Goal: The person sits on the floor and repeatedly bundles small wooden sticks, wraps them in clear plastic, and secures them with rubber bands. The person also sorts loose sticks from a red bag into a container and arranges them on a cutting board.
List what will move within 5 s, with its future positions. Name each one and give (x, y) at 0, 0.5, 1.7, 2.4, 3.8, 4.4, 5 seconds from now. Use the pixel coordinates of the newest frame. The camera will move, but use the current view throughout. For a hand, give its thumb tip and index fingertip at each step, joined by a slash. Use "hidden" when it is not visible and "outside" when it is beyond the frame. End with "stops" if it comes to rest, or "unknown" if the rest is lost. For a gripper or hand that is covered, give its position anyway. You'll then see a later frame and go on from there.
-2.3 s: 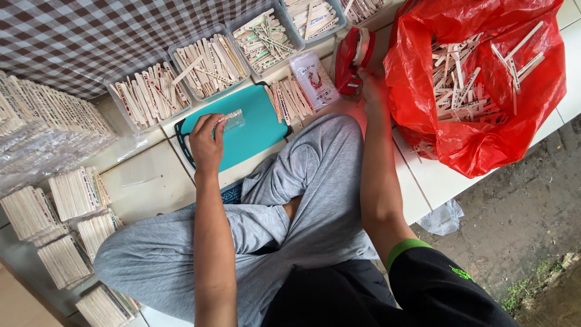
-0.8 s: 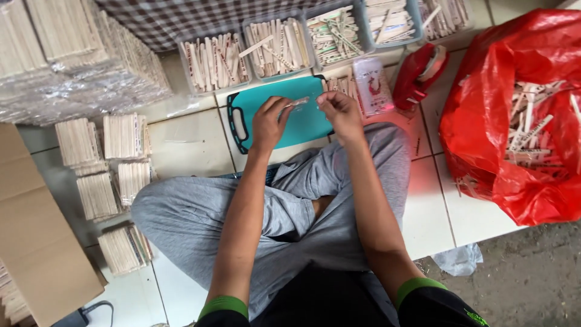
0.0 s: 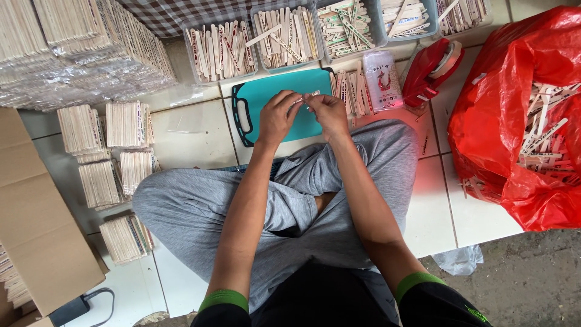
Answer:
plastic-wrapped pack of wooden sticks: (304, 99) (301, 98) (307, 97) (302, 113) (263, 95) (110, 218) (110, 216)
left hand: (301, 101)/(301, 97) (300, 101)/(300, 94) (299, 98)/(304, 92) (298, 94)/(296, 92) (270, 86)/(263, 68) (132, 177)/(91, 181) (134, 210)/(89, 215)
right hand: (306, 96)/(307, 104) (303, 93)/(305, 101) (304, 98)/(307, 99) (304, 104)/(310, 102) (328, 107)/(324, 102) (314, 114)/(310, 113) (376, 102)/(378, 105)

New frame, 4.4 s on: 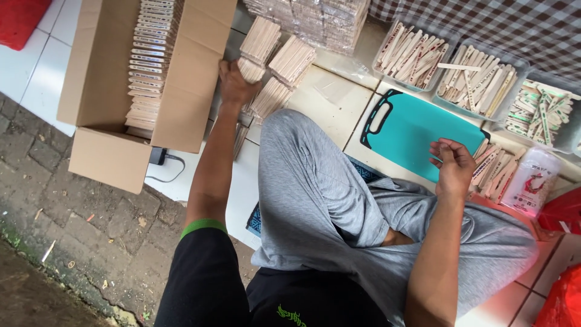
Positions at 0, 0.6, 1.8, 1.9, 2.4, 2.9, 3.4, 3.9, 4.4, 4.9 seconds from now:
plastic-wrapped pack of wooden sticks: (227, 98) (225, 96) (252, 89) stops
bunch of loose wooden sticks: (493, 170) (493, 170) (530, 180) (528, 179) (533, 184) (565, 193) (490, 156) (456, 151) (470, 144) (464, 135)
left hand: (263, 82)/(236, 63) (242, 106)/(215, 85) (482, 185)/(484, 170) (491, 185)/(488, 172) (500, 192)/(501, 175) (500, 181)/(507, 172) (479, 163)/(510, 141) (469, 146)/(479, 132) (454, 129)/(460, 124) (444, 121)/(446, 134)
right hand: (444, 143)/(440, 140) (503, 178)/(501, 182) (499, 182)/(518, 185) (500, 183)/(515, 185) (510, 183)/(527, 187) (535, 182)/(548, 179) (457, 143)/(453, 153) (415, 147)/(416, 139) (442, 143)/(435, 142) (447, 139)/(454, 129)

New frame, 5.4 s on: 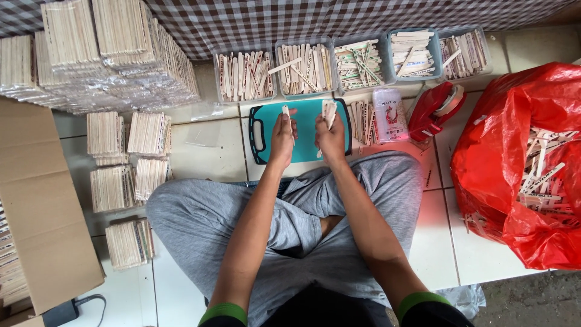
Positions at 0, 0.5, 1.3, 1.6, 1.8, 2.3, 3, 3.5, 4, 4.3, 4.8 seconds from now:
bunch of loose wooden sticks: (327, 114) (301, 120) (301, 122) (324, 114) (320, 118) (312, 113) (297, 114) stops
left hand: (284, 114)/(297, 112) (292, 113)/(295, 108) (295, 116)/(296, 109) (290, 114)/(295, 112) (288, 115)/(295, 113) (294, 111)/(280, 108) (297, 112)/(298, 102) (296, 112)/(299, 107) (297, 111)/(294, 109) (294, 110)/(288, 101) (293, 111)/(292, 107)
right hand: (319, 117)/(319, 117) (296, 126)/(300, 125) (296, 127)/(296, 125) (318, 111)/(316, 116) (311, 114)/(316, 115) (310, 116)/(309, 112) (295, 122)/(296, 121) (294, 117)/(298, 116) (300, 116)/(303, 112) (299, 114)/(302, 115) (311, 108)/(313, 109)

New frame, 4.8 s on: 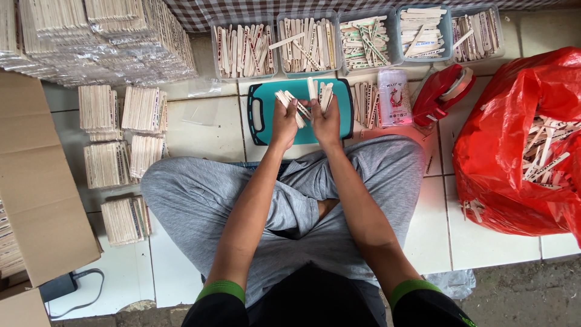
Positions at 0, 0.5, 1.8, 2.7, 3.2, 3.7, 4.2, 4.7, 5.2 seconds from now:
bunch of loose wooden sticks: (303, 100) (285, 104) (297, 103) (287, 101) (288, 102) (295, 106) (296, 102) stops
left hand: (296, 99)/(295, 93) (283, 94)/(285, 92) (299, 96)/(300, 89) (292, 94)/(294, 90) (295, 98)/(298, 92) (304, 102)/(308, 98) (303, 101)/(305, 96) (307, 96)/(309, 92) (301, 96)/(300, 94)
right hand: (315, 96)/(317, 97) (326, 94)/(328, 92) (298, 105)/(304, 104) (309, 98)/(309, 104) (341, 94)/(335, 102) (329, 92)/(328, 104) (322, 94)/(323, 96) (312, 98)/(312, 96) (314, 98)/(312, 94)

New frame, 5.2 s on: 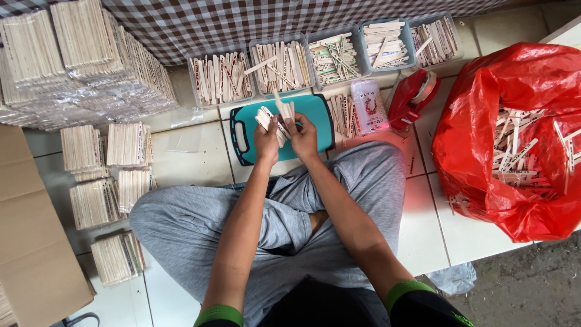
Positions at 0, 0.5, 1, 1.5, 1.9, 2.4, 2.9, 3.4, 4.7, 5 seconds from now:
few printed wooden sticks: hidden hidden hidden hidden hidden hidden hidden hidden (344, 115) (292, 125)
left hand: (278, 117)/(276, 114) (272, 118)/(275, 116) (273, 114)/(272, 108) (281, 116)/(281, 111) (280, 115)/(279, 110) (281, 118)/(278, 110) (283, 119)/(281, 111) (279, 121)/(279, 113) (283, 125)/(283, 119) (289, 123)/(287, 115)
right hand: (289, 118)/(287, 114) (288, 119)/(290, 113) (282, 127)/(284, 123) (283, 120)/(286, 117) (281, 122)/(281, 119) (304, 114)/(297, 114) (284, 123)/(281, 118) (330, 112)/(329, 111) (340, 109)/(345, 102) (293, 129)/(291, 124)

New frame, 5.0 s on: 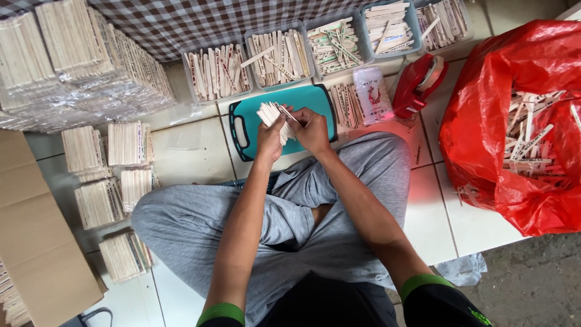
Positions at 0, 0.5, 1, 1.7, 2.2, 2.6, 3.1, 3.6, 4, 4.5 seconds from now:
few printed wooden sticks: hidden hidden hidden hidden hidden hidden (322, 98) (283, 103) stops
right hand: (291, 120)/(289, 115) (295, 111)/(293, 105) (291, 116)/(288, 110) (284, 117)/(286, 108) (320, 101)/(314, 92) (348, 103)/(351, 102) (323, 99)/(322, 95) (288, 112)/(286, 108) (294, 116)/(289, 111) (290, 116)/(286, 111)

